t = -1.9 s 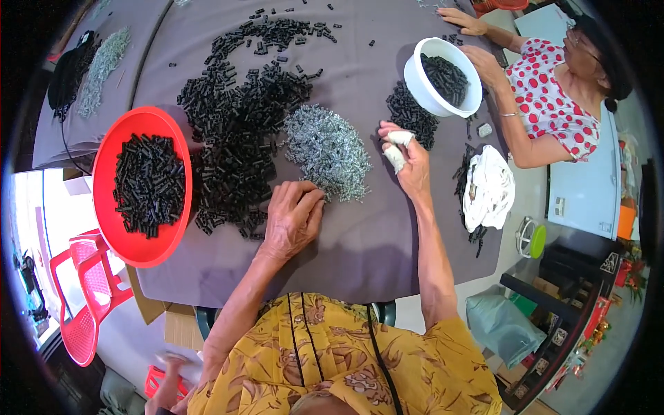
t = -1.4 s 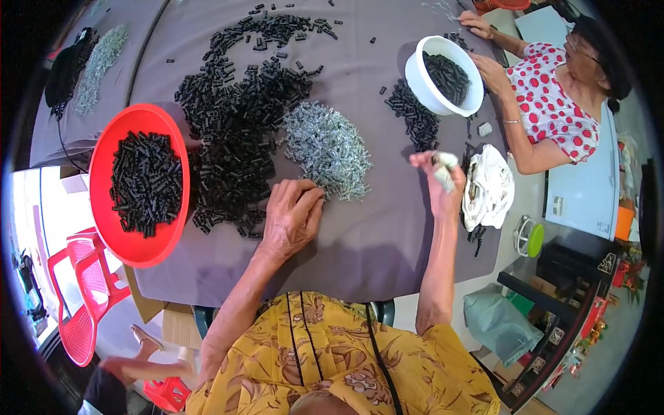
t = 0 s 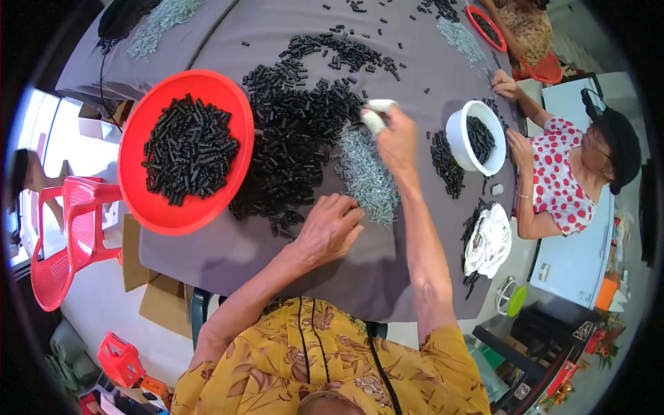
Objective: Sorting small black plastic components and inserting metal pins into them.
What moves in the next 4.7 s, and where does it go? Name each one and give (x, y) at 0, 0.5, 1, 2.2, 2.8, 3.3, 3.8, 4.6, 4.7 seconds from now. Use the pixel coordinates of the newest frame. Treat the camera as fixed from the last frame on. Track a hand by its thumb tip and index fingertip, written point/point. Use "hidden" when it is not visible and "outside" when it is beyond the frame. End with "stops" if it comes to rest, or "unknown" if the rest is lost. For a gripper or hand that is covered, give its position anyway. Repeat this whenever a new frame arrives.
handful of black plastic pieces: hidden hidden hidden hidden (330, 68) (344, 72) (360, 77) (451, 173) (454, 173)
left hand: (353, 228)/(357, 215) (355, 235)/(356, 221) (357, 238)/(358, 224) (349, 242)/(349, 231) (348, 236)/(348, 227) (347, 235)/(347, 227) (342, 237)/(345, 228) (360, 226)/(364, 216) (369, 229)/(375, 219)
right hand: (358, 114)/(361, 106) (411, 71)/(426, 65) (362, 52)/(359, 44) (328, 64)/(343, 48) (318, 63)/(333, 59) (336, 52)/(333, 60) (384, 61)/(357, 58) (473, 169)/(459, 158) (476, 170)/(462, 160)

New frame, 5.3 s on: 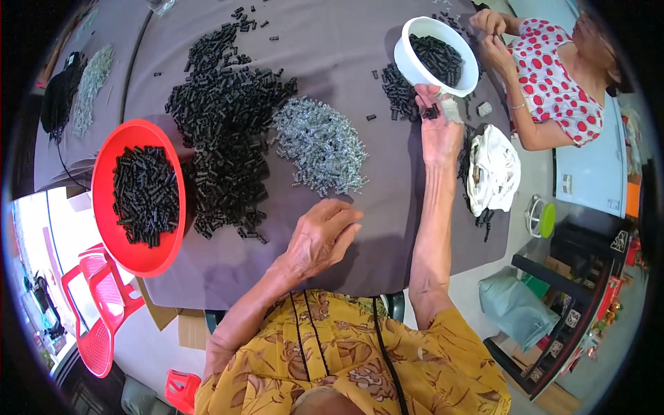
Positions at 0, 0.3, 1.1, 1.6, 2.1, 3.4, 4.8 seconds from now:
left hand: (355, 228)/(358, 216) (343, 240)/(348, 229) (321, 245)/(325, 239) (321, 244)/(325, 238) (323, 245)/(325, 239) (290, 211)/(295, 202) (257, 223)/(264, 213)
right hand: (447, 95)/(435, 89) (431, 99)/(430, 88) (426, 132)/(427, 121) (406, 122)/(407, 113) (401, 118)/(400, 112) (306, 211)/(300, 205) (329, 182)/(325, 174)

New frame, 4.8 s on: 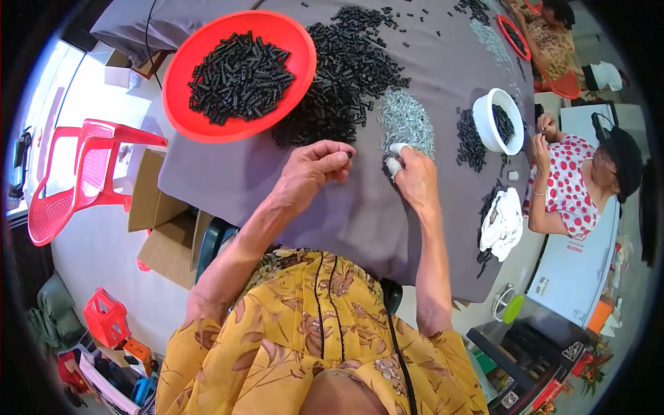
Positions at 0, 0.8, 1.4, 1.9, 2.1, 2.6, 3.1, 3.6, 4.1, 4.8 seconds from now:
small black plastic piece: (350, 155) (381, 145) (391, 141) (398, 140) (400, 141) (400, 145) (400, 139) (390, 138) (391, 145) (354, 154)
left hand: (344, 155)/(350, 153) (376, 146)/(381, 145) (385, 135)/(390, 133) (396, 140)/(396, 140) (397, 142)/(398, 141) (398, 145)/(397, 145) (398, 142)/(401, 137) (392, 145)/(396, 125) (387, 153)/(391, 138) (353, 162)/(355, 155)
right hand: (397, 164)/(397, 157) (412, 137)/(406, 132) (405, 135)/(399, 130) (406, 137)/(402, 129) (410, 136)/(408, 134) (416, 136)/(415, 131) (406, 138)/(407, 132) (407, 137)/(409, 131) (399, 146)/(400, 138) (379, 137)/(378, 128)

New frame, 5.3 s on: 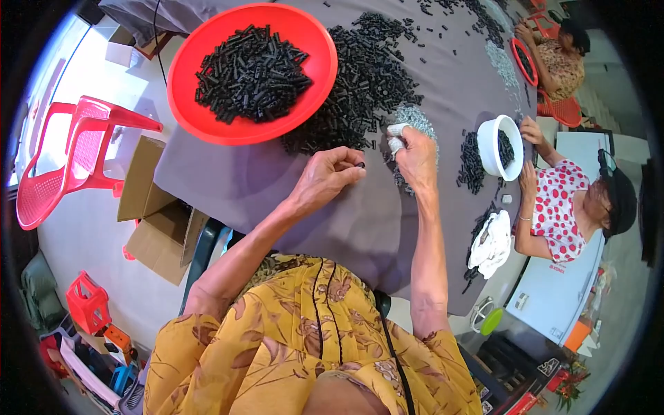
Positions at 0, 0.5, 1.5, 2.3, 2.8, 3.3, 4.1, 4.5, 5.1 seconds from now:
small black plastic piece: (361, 165) (363, 146) (403, 148) (409, 156) (414, 156) (416, 151) (412, 140) (405, 144) (403, 148)
left hand: (362, 171)/(361, 169) (361, 150)/(362, 147) (404, 159)/(405, 150) (407, 160)/(409, 159) (412, 158)/(413, 162) (410, 153)/(414, 154) (403, 139)/(408, 142) (397, 138)/(403, 147) (396, 142)/(401, 147)
right hand: (395, 138)/(392, 129) (380, 150)/(380, 144) (410, 146)/(418, 132) (415, 156)/(422, 144) (416, 157)/(425, 147) (419, 153)/(424, 145) (406, 154)/(420, 135) (397, 157)/(415, 141) (394, 159)/(412, 154)

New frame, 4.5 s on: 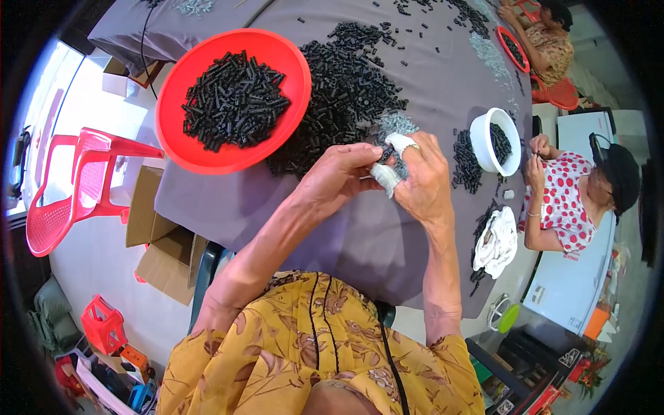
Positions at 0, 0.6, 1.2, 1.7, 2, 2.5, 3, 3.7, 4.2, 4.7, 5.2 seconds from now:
small black plastic piece: (385, 154) (385, 158) (389, 165) (333, 123) hidden hidden hidden hidden hidden hidden hidden
small black plastic piece: hidden hidden hidden hidden hidden hidden (369, 151) (353, 182) (353, 164) (366, 168) (367, 170)
left hand: (376, 149)/(383, 157) (376, 152)/(383, 157) (388, 166)/(390, 172) (328, 131)/(329, 125) (239, 108)/(235, 98) (303, 133)/(302, 119) (362, 157)/(364, 146) (350, 187)/(350, 183) (350, 170)/(352, 159) (367, 176)/(367, 165) (367, 178)/(367, 169)
right hand: (378, 168)/(394, 150) (376, 170)/(394, 163) (394, 176)/(396, 169) (381, 157)/(389, 136) (374, 141)/(373, 134) (365, 140)/(366, 135) (371, 160)/(372, 146) (375, 166)/(374, 160) (369, 165)/(370, 157) (373, 163)/(379, 151) (375, 169)/(380, 161)

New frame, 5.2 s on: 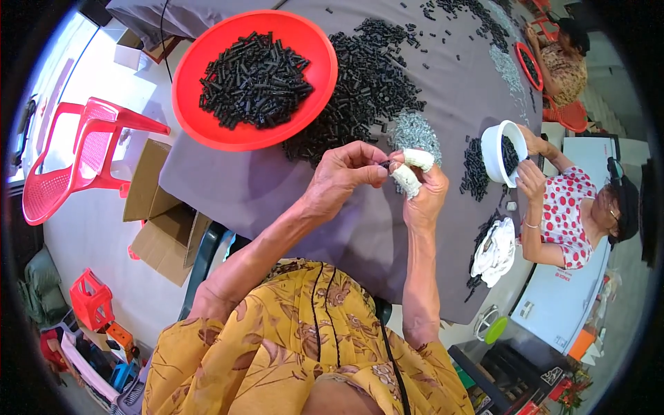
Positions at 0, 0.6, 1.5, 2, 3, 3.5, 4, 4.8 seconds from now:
small black plastic piece: (384, 165) (362, 155) (389, 136) (398, 143) (399, 150) (396, 150) (398, 136) (400, 144)
left hand: (383, 172)/(384, 164) (359, 160)/(362, 153) (387, 145)/(391, 135) (397, 151)/(400, 140) (396, 160)/(397, 151) (396, 159)/(395, 153) (396, 139)/(397, 133) (394, 139)/(398, 146)
right hand: (392, 165)/(398, 157) (390, 152)/(389, 139) (405, 143)/(410, 127) (413, 146)/(413, 133) (417, 155)/(413, 141) (411, 154)/(407, 139) (405, 153)/(414, 120) (389, 157)/(412, 145)

